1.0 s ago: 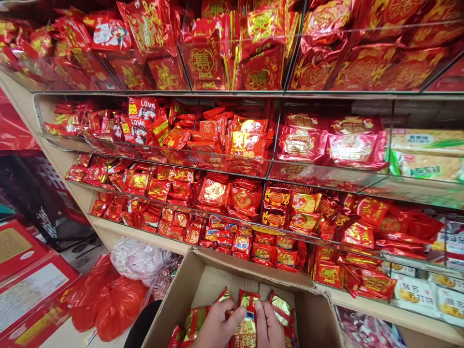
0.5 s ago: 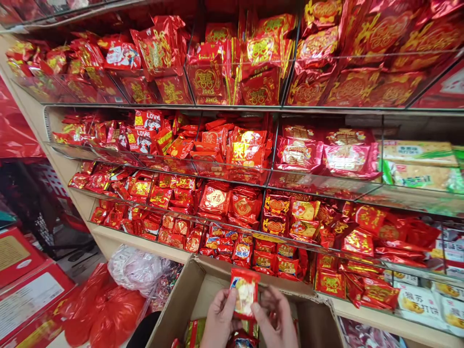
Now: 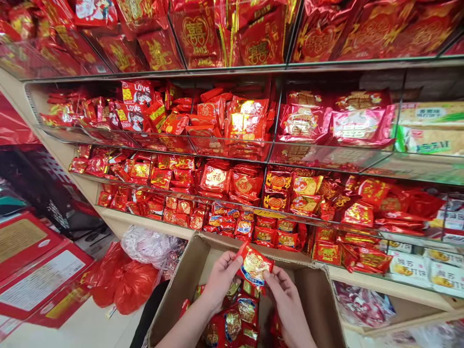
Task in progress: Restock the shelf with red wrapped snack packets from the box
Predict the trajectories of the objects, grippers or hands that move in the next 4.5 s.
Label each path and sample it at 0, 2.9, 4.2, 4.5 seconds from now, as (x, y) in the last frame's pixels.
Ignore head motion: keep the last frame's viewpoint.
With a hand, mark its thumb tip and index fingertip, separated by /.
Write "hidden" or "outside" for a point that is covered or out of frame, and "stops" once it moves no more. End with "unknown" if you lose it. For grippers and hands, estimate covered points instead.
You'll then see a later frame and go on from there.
red and gold snack packet: hidden (279, 279) (255, 284) (255, 306)
left hand: (242, 256)/(241, 261) (195, 252)/(192, 241) (209, 257)/(211, 239) (250, 271)/(247, 290)
right hand: (265, 274)/(263, 269) (276, 209)/(271, 215) (264, 288)/(262, 280) (264, 283)/(258, 293)

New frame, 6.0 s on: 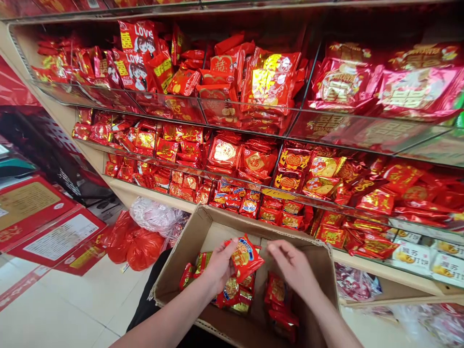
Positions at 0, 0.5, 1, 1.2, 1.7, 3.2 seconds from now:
red and gold snack packet: (245, 257) (241, 274) (240, 272) (244, 269) (248, 260) (300, 208)
left hand: (239, 240)/(238, 245) (236, 252)/(234, 256) (238, 254)/(235, 255) (241, 256)/(237, 256) (246, 248)/(243, 246) (205, 216)/(204, 202)
right hand: (273, 243)/(270, 245) (269, 208)/(275, 200) (264, 204)/(271, 199) (266, 206)/(271, 198) (275, 217)/(276, 210) (304, 214)/(300, 211)

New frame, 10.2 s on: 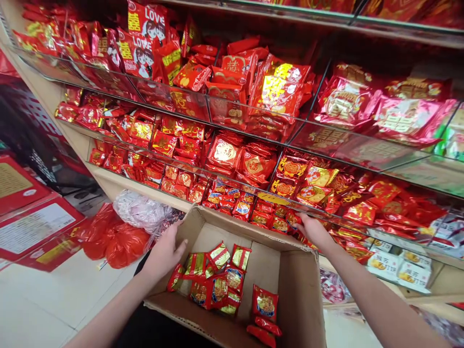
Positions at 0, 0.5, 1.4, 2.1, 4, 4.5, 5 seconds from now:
right hand: (296, 223)/(296, 215) (297, 221)/(303, 218) (294, 223)/(293, 220) (286, 232)/(286, 236) (288, 249)/(287, 243) (290, 249)/(289, 242) unknown

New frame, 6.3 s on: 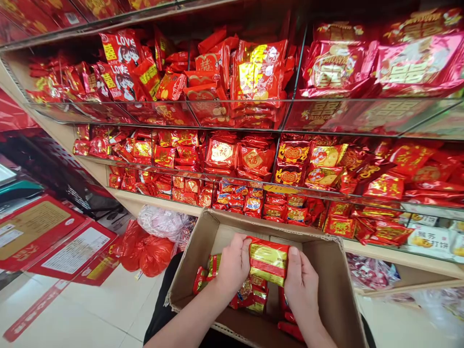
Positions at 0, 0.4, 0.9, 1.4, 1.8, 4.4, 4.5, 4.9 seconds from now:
red and gold snack packet: (268, 261) (264, 249) (259, 252) hidden hidden hidden hidden hidden
red and gold snack packet: (284, 300) (284, 300) (284, 300) (284, 300) (284, 300) hidden (283, 304) (261, 272)
left hand: (248, 241)/(252, 245) (250, 238)/(255, 238) (254, 244)/(259, 232) (213, 227)/(212, 218) (209, 235)/(208, 231) (207, 237)/(206, 233) (207, 236)/(205, 233) (236, 242)/(237, 230)
right hand: (291, 252)/(283, 264) (280, 267)/(275, 258) (277, 264)/(280, 248) unknown

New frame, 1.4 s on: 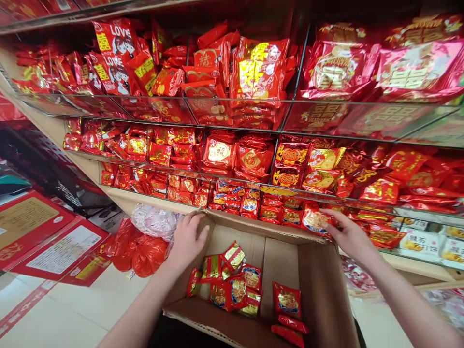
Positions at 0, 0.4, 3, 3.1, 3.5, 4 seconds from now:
red and gold snack packet: (287, 300) (287, 300) hidden (277, 307) (256, 276) (257, 268)
left hand: (208, 228)/(207, 219) (204, 236)/(203, 232) (202, 238)/(201, 234) (202, 238)/(200, 234) (231, 244)/(233, 231) (246, 244)/(242, 260)

